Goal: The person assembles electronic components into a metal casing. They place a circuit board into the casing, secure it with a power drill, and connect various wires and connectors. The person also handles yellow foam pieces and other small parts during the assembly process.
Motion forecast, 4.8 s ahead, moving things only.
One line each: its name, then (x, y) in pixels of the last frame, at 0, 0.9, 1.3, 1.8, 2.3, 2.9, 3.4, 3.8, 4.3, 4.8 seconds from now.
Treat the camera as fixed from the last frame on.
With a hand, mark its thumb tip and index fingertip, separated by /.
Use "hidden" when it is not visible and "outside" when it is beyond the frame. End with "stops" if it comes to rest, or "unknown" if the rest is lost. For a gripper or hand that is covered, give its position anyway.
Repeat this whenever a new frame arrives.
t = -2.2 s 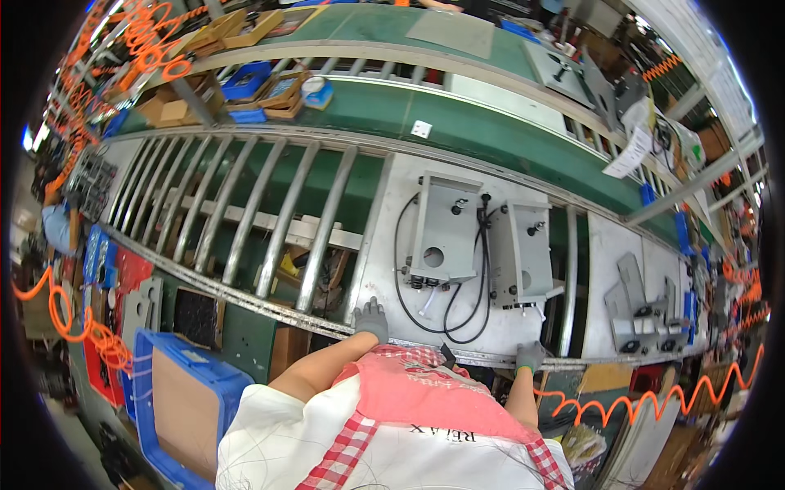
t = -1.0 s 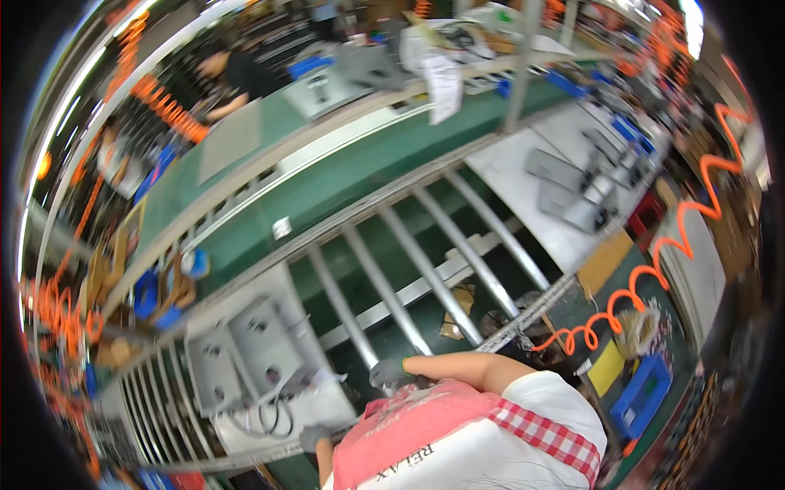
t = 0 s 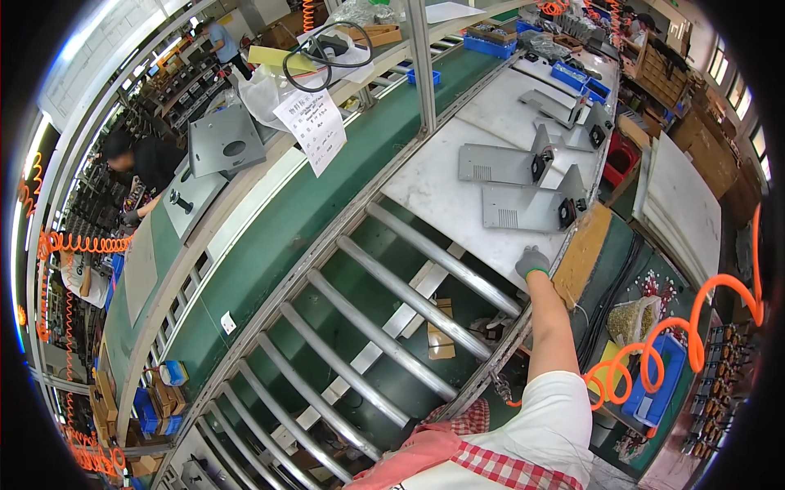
white pallet board: (478, 202) (403, 297) (354, 363) (320, 395) stops
white pallet board: (534, 122) (534, 122) (534, 122) (430, 275) (421, 287) stops
gray vented metal panel: (527, 206) (527, 206) (354, 406) (317, 447) (306, 457) (304, 453) (290, 430) stops
gray vented metal panel: (503, 163) (503, 163) (503, 163) (503, 163) (503, 163) (503, 163) (503, 163) (312, 369) (317, 391) (316, 386)
gray vented metal panel: (552, 108) (552, 108) (552, 108) (457, 238) (449, 242) (447, 270) (452, 275) stops
bunch of black power cables: hidden hidden hidden hidden hidden hidden hidden (597, 333) (584, 330) (610, 361)
left hand: (356, 432)/(348, 431) (391, 414)/(383, 399) (409, 437)/(395, 424) (358, 470)/(354, 465) (344, 478)/(339, 474) (341, 479)/(337, 472) (310, 450)/(282, 436) (319, 423)/(305, 418) (364, 446)/(353, 435) (539, 439)/(541, 429)
right hand: (523, 260)/(529, 247) (400, 420)/(405, 406) (454, 412)/(456, 403) (507, 293)/(513, 279) (478, 262)/(485, 256) (486, 270)/(489, 252) (494, 448)/(487, 436) (581, 345)/(591, 338) (578, 328)/(588, 325) (608, 363)/(598, 363)

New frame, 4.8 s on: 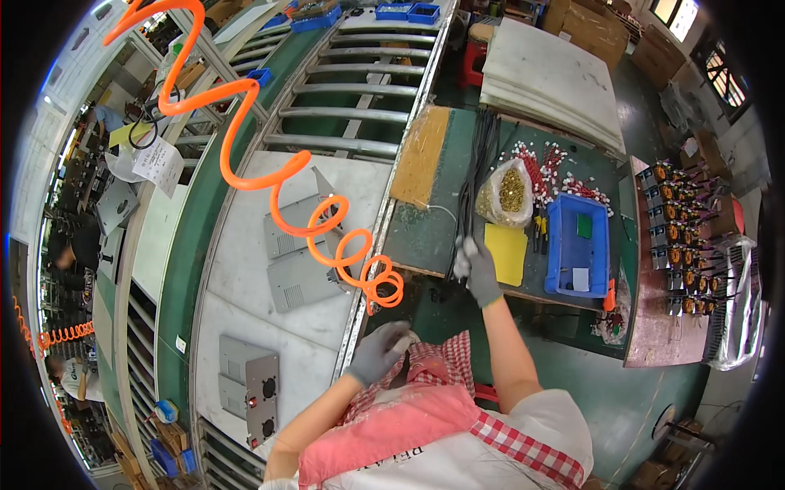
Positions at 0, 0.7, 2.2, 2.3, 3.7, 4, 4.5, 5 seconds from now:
gray vented metal panel: (245, 404) (245, 404) (241, 422) (242, 422) (248, 446) stops
gray vented metal panel: (249, 365) (249, 365) (249, 365) (249, 365) (235, 372) (240, 367) (237, 371) (237, 389)
bunch of black power cables: (465, 239) (487, 246) (266, 425) (266, 425) (257, 390) (259, 383) (254, 390) (252, 412)
left hand: (406, 340)/(408, 329) (463, 299)/(462, 273) (261, 432)/(263, 424) (259, 431)/(263, 423) (258, 407)/(245, 397) (248, 383)/(255, 377) (259, 391)/(261, 385) (255, 411)/(245, 402)
right hand: (465, 242)/(457, 246) (506, 206)/(486, 198) (267, 429)/(273, 424) (267, 429)/(274, 424) (257, 394)/(265, 393) (260, 387)/(268, 384) (259, 398)/(263, 396) (257, 419)/(260, 415)

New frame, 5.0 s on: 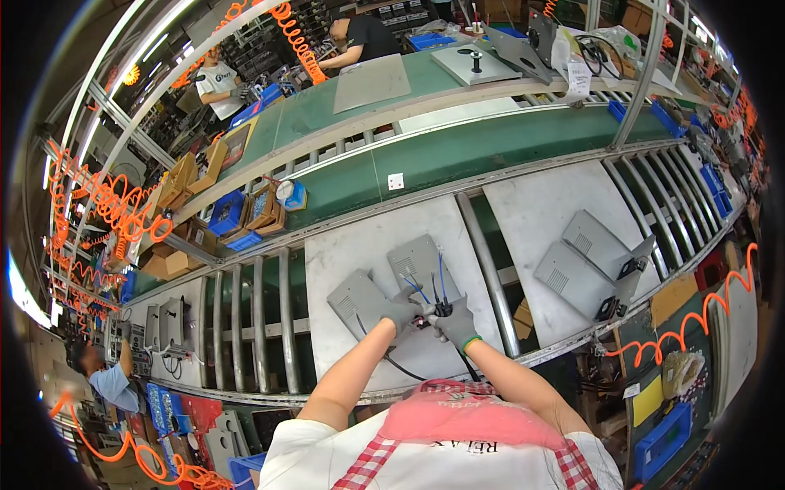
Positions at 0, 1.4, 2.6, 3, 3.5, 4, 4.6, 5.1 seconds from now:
gray vented metal panel: (579, 282) (579, 282) (547, 270) (536, 272) (530, 273) stops
gray vented metal panel: (604, 245) (604, 245) (604, 245) (604, 245) (604, 245) (604, 245) (589, 252) (586, 252)
bunch of black power cables: (443, 310) (567, 327) (599, 325) (558, 322) (556, 326) (577, 329) (616, 291) (604, 289)
left hand: (430, 308)/(420, 288) (520, 302)/(521, 287) (565, 311)/(564, 304) (547, 302)/(547, 306) (552, 313)/(543, 307) (565, 306)/(559, 275) (599, 284)/(592, 283) (598, 282)/(587, 292)
right hand: (430, 318)/(434, 317) (557, 331)/(559, 323) (597, 324)/(590, 327) (559, 322)/(560, 322) (555, 327)/(553, 330) (575, 327)/(573, 331) (620, 292)/(613, 290) (605, 293)/(604, 291)

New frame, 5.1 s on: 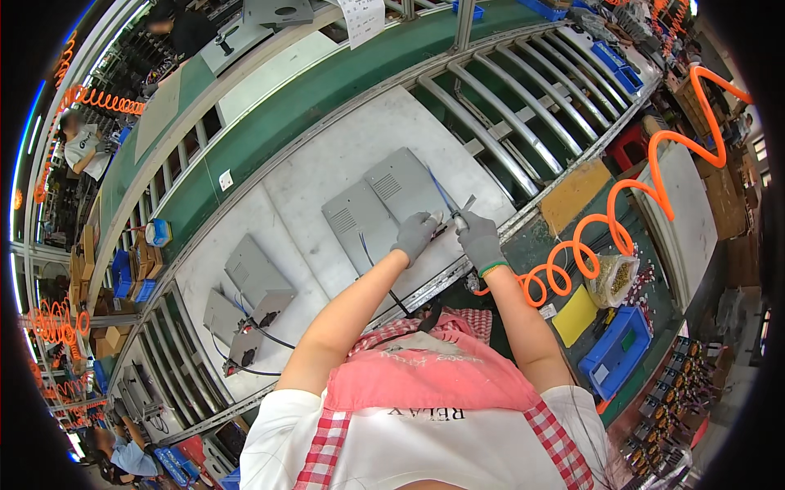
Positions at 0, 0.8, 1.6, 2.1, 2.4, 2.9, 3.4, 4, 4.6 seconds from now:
bunch of black power cables: (456, 217) (453, 247) hidden hidden hidden hidden hidden hidden hidden
red stool with white padded seat: hidden hidden (423, 449) (422, 468) hidden hidden hidden hidden hidden
gray metal cover with round hole and knob: hidden hidden hidden hidden (436, 482) (436, 482) (437, 482) outside outside
left hand: (440, 214)/(435, 226) (435, 211)/(418, 192) (441, 375)/(445, 371) (516, 473)/(518, 471) outside outside outside outside outside
right hand: (458, 221)/(458, 218) (441, 273)/(456, 252) (413, 484)/(412, 480) outside (412, 477)/(411, 475) (434, 473)/(430, 467) (434, 472)/(432, 465) outside (441, 464)/(437, 465)

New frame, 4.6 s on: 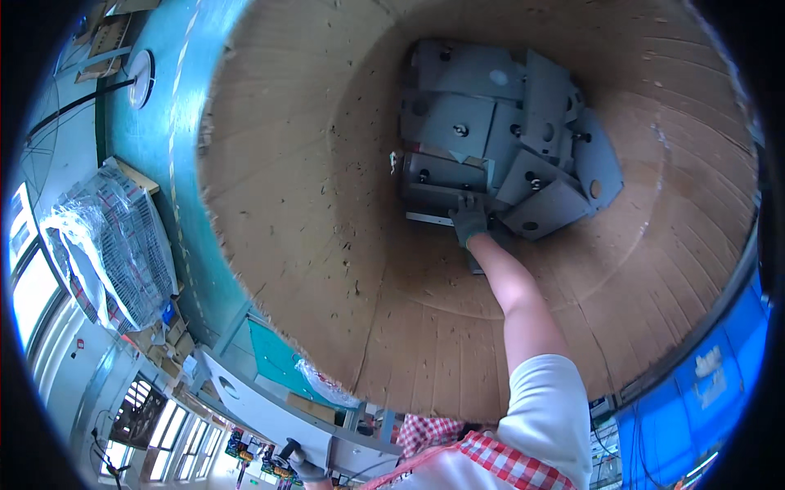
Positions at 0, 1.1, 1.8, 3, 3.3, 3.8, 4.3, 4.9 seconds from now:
gray metal cover with round hole and knob: (264, 414) (331, 456) outside outside outside outside outside outside
gray metal cover with round hole and knob: (444, 184) (481, 183) hidden outside outside outside (273, 473) (270, 449)
left hand: (291, 448)/(295, 428) (362, 457)/(359, 441) outside outside outside outside/(436, 489) outside/(435, 489) outside
right hand: (457, 229)/(455, 206) (501, 181)/(508, 167) (279, 481)/(267, 462) outside outside outside (254, 464)/(245, 454) (247, 440)/(238, 430)

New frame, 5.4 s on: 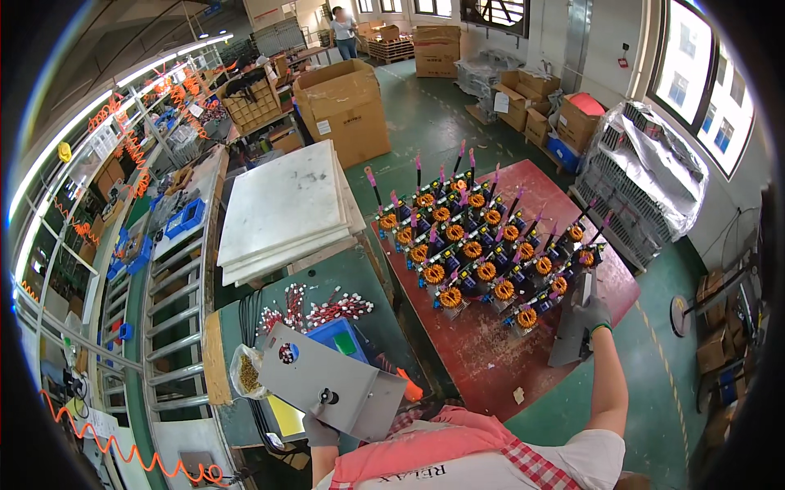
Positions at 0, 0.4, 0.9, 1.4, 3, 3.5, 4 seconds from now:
gray metal cover with round hole and knob: (329, 382) (330, 381) (334, 375) (335, 358) (342, 398) stops
gray metal cover with round hole and knob: hidden hidden hidden hidden (316, 325) (329, 339) (321, 341)
left hand: (321, 405)/(320, 390) (319, 404)/(318, 390) (321, 399)/(319, 383) (316, 379)/(320, 365) (347, 412)/(352, 410) (353, 420)/(354, 416) (312, 432)/(293, 420)
right hand: (581, 305)/(590, 302) (587, 301)/(594, 288) (607, 303)/(611, 297) (440, 337)/(442, 314) (359, 301)/(358, 294) (362, 321)/(365, 311) (353, 368)/(347, 361)

